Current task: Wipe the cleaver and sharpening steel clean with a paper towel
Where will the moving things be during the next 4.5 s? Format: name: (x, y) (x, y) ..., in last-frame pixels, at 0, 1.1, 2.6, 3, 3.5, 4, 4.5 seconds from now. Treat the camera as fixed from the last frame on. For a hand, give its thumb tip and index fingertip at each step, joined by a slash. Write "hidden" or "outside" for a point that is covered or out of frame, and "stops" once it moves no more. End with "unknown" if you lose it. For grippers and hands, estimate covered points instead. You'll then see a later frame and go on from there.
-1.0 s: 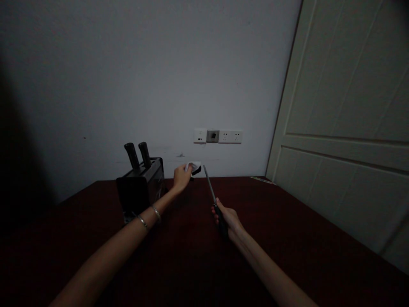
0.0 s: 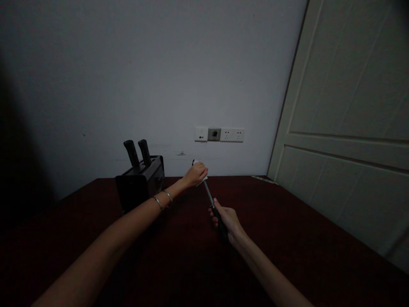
white paper towel: (201, 171) (202, 177) (207, 205) (205, 205) (209, 195) (209, 192) (210, 189)
left hand: (207, 171)/(206, 175) (208, 173)/(203, 175) (216, 194)/(209, 198) (215, 193)/(210, 200) (215, 201)/(215, 207) (213, 203)/(217, 205) (209, 197)/(216, 199)

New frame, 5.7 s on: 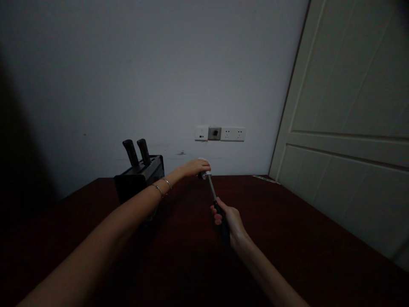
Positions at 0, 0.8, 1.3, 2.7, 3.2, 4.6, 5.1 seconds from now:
sharpening steel with black handle: (215, 200) (220, 193) (218, 194) (229, 190) (225, 191) (220, 198) (219, 199)
white paper towel: (204, 171) (204, 189) (208, 215) (207, 216) (207, 215) (218, 189) (217, 189)
left hand: (206, 173)/(210, 174) (203, 186)/(205, 186) (206, 223)/(214, 210) (206, 226)/(211, 210) (206, 226)/(211, 211) (215, 196)/(224, 192) (215, 196)/(225, 197)
right hand: (215, 197)/(214, 207) (222, 194)/(217, 202) (218, 195)/(215, 206) (225, 192)/(224, 200) (226, 191)/(224, 203) (219, 197)/(218, 207) (218, 196)/(218, 208)

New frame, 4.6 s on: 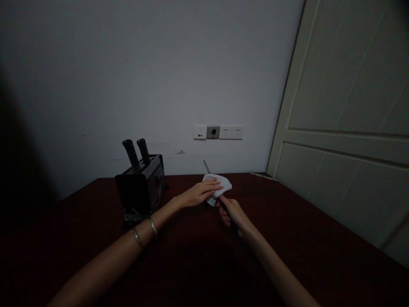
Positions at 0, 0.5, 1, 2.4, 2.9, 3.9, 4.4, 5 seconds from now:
sharpening steel with black handle: (219, 195) (219, 196) (217, 197) (219, 194) (218, 192) (214, 189) (210, 183) (205, 184)
white paper towel: (217, 187) (217, 187) (213, 187) (210, 171) (207, 166) (200, 147) (187, 174) (197, 183)
left hand: (215, 194)/(224, 189) (215, 194)/(225, 194) (215, 197)/(224, 197) (210, 176)/(215, 177) (208, 169)/(212, 170) (197, 145)/(201, 140) (187, 168)/(185, 167) (196, 181)/(194, 180)
right hand: (218, 194)/(218, 204) (218, 194)/(218, 205) (216, 194)/(217, 206) (218, 192)/(218, 205) (218, 192)/(217, 205) (215, 194)/(213, 207) (210, 187)/(208, 197) (206, 193)/(204, 201)

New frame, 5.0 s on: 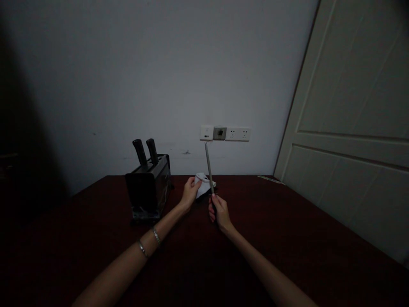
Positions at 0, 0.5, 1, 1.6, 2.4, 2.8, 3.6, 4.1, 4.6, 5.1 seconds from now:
sharpening steel with black handle: (212, 185) (214, 184) (213, 184) (215, 181) (212, 180) (212, 180) (212, 179) (216, 177) (213, 177) (210, 178)
white paper towel: (204, 184) (206, 186) (203, 185) (215, 193) (203, 189) (207, 189) (203, 186) (203, 186) (207, 192) (195, 175)
left hand: (202, 182)/(201, 180) (206, 185)/(204, 178) (204, 187)/(204, 181) (212, 201)/(219, 191) (202, 190)/(206, 188) (203, 192)/(210, 188) (203, 189)/(207, 186) (201, 186)/(205, 187) (207, 195)/(214, 193) (196, 175)/(194, 170)

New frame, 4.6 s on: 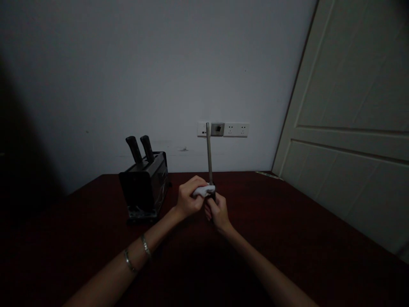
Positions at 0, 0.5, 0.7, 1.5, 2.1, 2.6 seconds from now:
white paper towel: (204, 190) (192, 173) (191, 171) (202, 176) (206, 184) (199, 177)
left hand: (204, 193)/(211, 191) (193, 173)/(191, 168) (192, 171)/(189, 166) (199, 181)/(203, 175) (204, 188)/(208, 184) (199, 180)/(201, 176)
right hand: (205, 196)/(208, 202) (204, 197)/(207, 199) (203, 195)/(207, 196) (211, 187)/(210, 194) (214, 188)/(213, 195) (215, 186)/(214, 193)

